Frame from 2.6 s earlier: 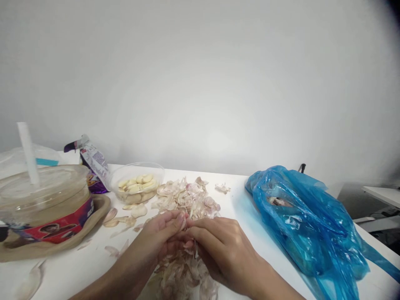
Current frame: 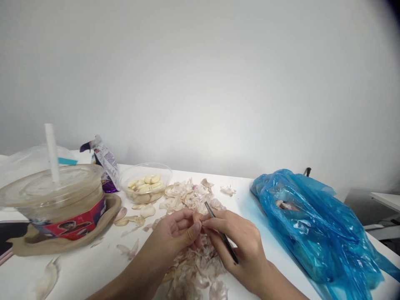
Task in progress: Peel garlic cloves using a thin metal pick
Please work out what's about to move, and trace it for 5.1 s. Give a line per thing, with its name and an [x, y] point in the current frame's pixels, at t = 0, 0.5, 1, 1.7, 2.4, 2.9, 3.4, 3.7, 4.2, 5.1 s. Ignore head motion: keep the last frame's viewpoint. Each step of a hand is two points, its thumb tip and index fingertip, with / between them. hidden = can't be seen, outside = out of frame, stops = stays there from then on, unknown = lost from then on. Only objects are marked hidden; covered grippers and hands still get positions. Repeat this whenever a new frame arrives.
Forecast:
garlic clove: [198, 219] [202, 236] [204, 239] [203, 233] [194, 217] [197, 215] [200, 220] [200, 227] [199, 230] [192, 220]
thin metal pick: [221, 232] [219, 236] [221, 235] [220, 240] [223, 238] [232, 230] [223, 236] [222, 238] [219, 238] [217, 250]
left hand: [207, 224]/[205, 228] [216, 245]/[214, 246] [217, 250]/[211, 242] [211, 238]/[212, 255] [199, 216]/[204, 224] [201, 218]/[205, 227] [201, 219]/[206, 234] [205, 225]/[212, 238] [210, 234]/[210, 242] unknown
right hand: [213, 234]/[204, 230] [212, 238]/[203, 235] [214, 236]/[203, 230] [216, 242]/[202, 232] [226, 230]/[211, 219] [227, 223]/[219, 209] [221, 226]/[209, 216] [220, 233]/[206, 220] [218, 232]/[205, 219] [213, 246]/[200, 232]

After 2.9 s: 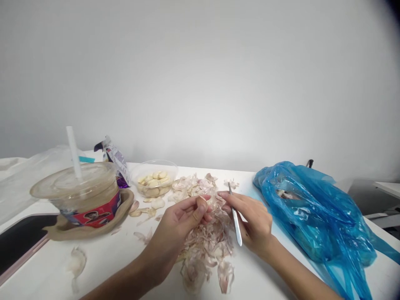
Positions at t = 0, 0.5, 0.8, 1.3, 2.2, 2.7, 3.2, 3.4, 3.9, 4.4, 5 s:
garlic clove: [202, 203] [206, 208] [206, 214] [205, 216] [198, 207] [195, 203] [199, 208] [201, 211] [202, 216] [202, 207] [204, 208]
thin metal pick: [235, 215] [227, 220] [226, 223] [224, 223] [221, 232] [234, 213] [234, 210] [237, 211] [235, 204] [238, 211] [231, 217]
left hand: [207, 205]/[211, 213] [207, 207]/[212, 219] [210, 212]/[217, 222] [215, 219]/[215, 224] unknown
right hand: [230, 210]/[222, 197] [225, 213]/[213, 204] [224, 219]/[211, 207] [223, 218]/[210, 206] [218, 230]/[206, 218] [231, 210]/[219, 200] [228, 207]/[220, 197] [228, 206]/[221, 195] [225, 206]/[218, 198] [224, 213]/[219, 203] [219, 220]/[210, 212]

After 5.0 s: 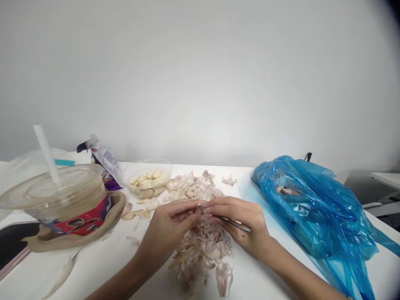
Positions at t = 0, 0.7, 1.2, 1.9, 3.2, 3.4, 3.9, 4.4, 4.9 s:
garlic clove: [200, 210] [197, 211] [199, 217] [198, 218] [199, 221] [199, 220] [198, 215] [199, 218] [203, 220]
thin metal pick: [229, 221] [221, 221] [223, 226] [226, 215] [222, 206] [222, 205] [228, 212] [227, 219] [231, 222]
left hand: [204, 219]/[206, 204] [196, 217]/[202, 208] [203, 223]/[209, 214] [206, 227]/[198, 220] [201, 222]/[199, 227] [202, 223]/[200, 226] [199, 218]/[197, 222] [198, 222]/[197, 227] [202, 223]/[198, 229]
right hand: [215, 224]/[206, 216] [210, 226]/[203, 220] [212, 227]/[203, 228] [212, 219]/[208, 215] [212, 209]/[211, 214] [212, 209]/[211, 213] [214, 218]/[208, 214] [214, 225]/[206, 221] [216, 223]/[207, 221]

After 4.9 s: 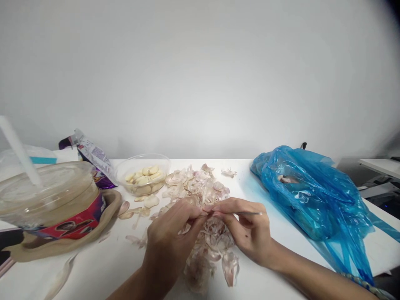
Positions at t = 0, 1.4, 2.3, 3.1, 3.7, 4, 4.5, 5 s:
garlic clove: [207, 213] [198, 196] [204, 205] [204, 202] [201, 200] [201, 200] [205, 204] [207, 207]
thin metal pick: [236, 213] [239, 195] [236, 199] [234, 201] [234, 202] [237, 197] [237, 200] [236, 204]
left hand: [206, 216]/[201, 223] [201, 197]/[202, 188] [206, 201]/[212, 191] [207, 199]/[217, 196] [203, 196]/[212, 194] [201, 196]/[210, 191] [208, 203]/[213, 196] [211, 208]/[213, 201]
right hand: [221, 216]/[212, 214] [229, 196]/[220, 193] [233, 201]/[226, 200] [233, 201]/[226, 212] [232, 201]/[226, 208] [234, 197]/[229, 203] [235, 200]/[230, 200] [231, 208]/[225, 206]

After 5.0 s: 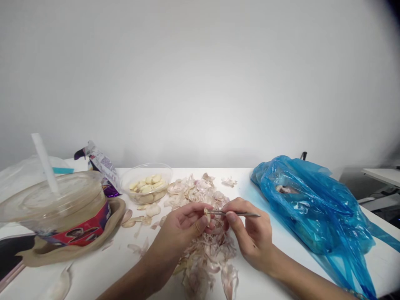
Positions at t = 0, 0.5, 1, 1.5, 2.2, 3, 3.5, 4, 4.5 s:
thin metal pick: [234, 213] [235, 215] [231, 226] [232, 218] [230, 219] [231, 220] [226, 227] stops
left hand: [210, 217]/[213, 210] [216, 219]/[213, 211] [216, 229]/[219, 219] [217, 222]/[221, 211] [213, 214]/[215, 206] [213, 213]/[217, 208] [211, 213]/[214, 206] [212, 213]/[214, 204] [213, 216]/[216, 207]
right hand: [230, 217]/[223, 215] [230, 219]/[225, 218] [224, 229]/[220, 229] [227, 223]/[221, 221] [225, 223]/[221, 222] [225, 222]/[221, 224] [219, 232]/[214, 232] stops

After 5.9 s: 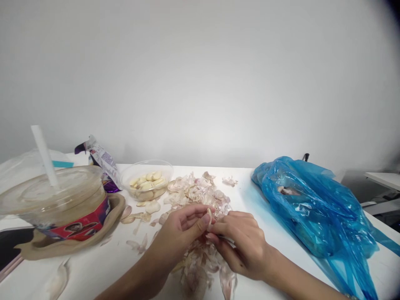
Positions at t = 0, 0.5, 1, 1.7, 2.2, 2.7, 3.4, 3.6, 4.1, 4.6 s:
thin metal pick: [223, 238] [221, 242] [222, 243] [223, 241] [231, 235] [231, 235] [231, 245] [230, 254] stops
right hand: [214, 240]/[207, 236] [214, 242]/[207, 241] [212, 243]/[207, 242] [215, 242]/[209, 240] [222, 237]/[218, 233] [221, 238]/[216, 234] [220, 246]/[215, 242] [218, 252]/[214, 249] stops

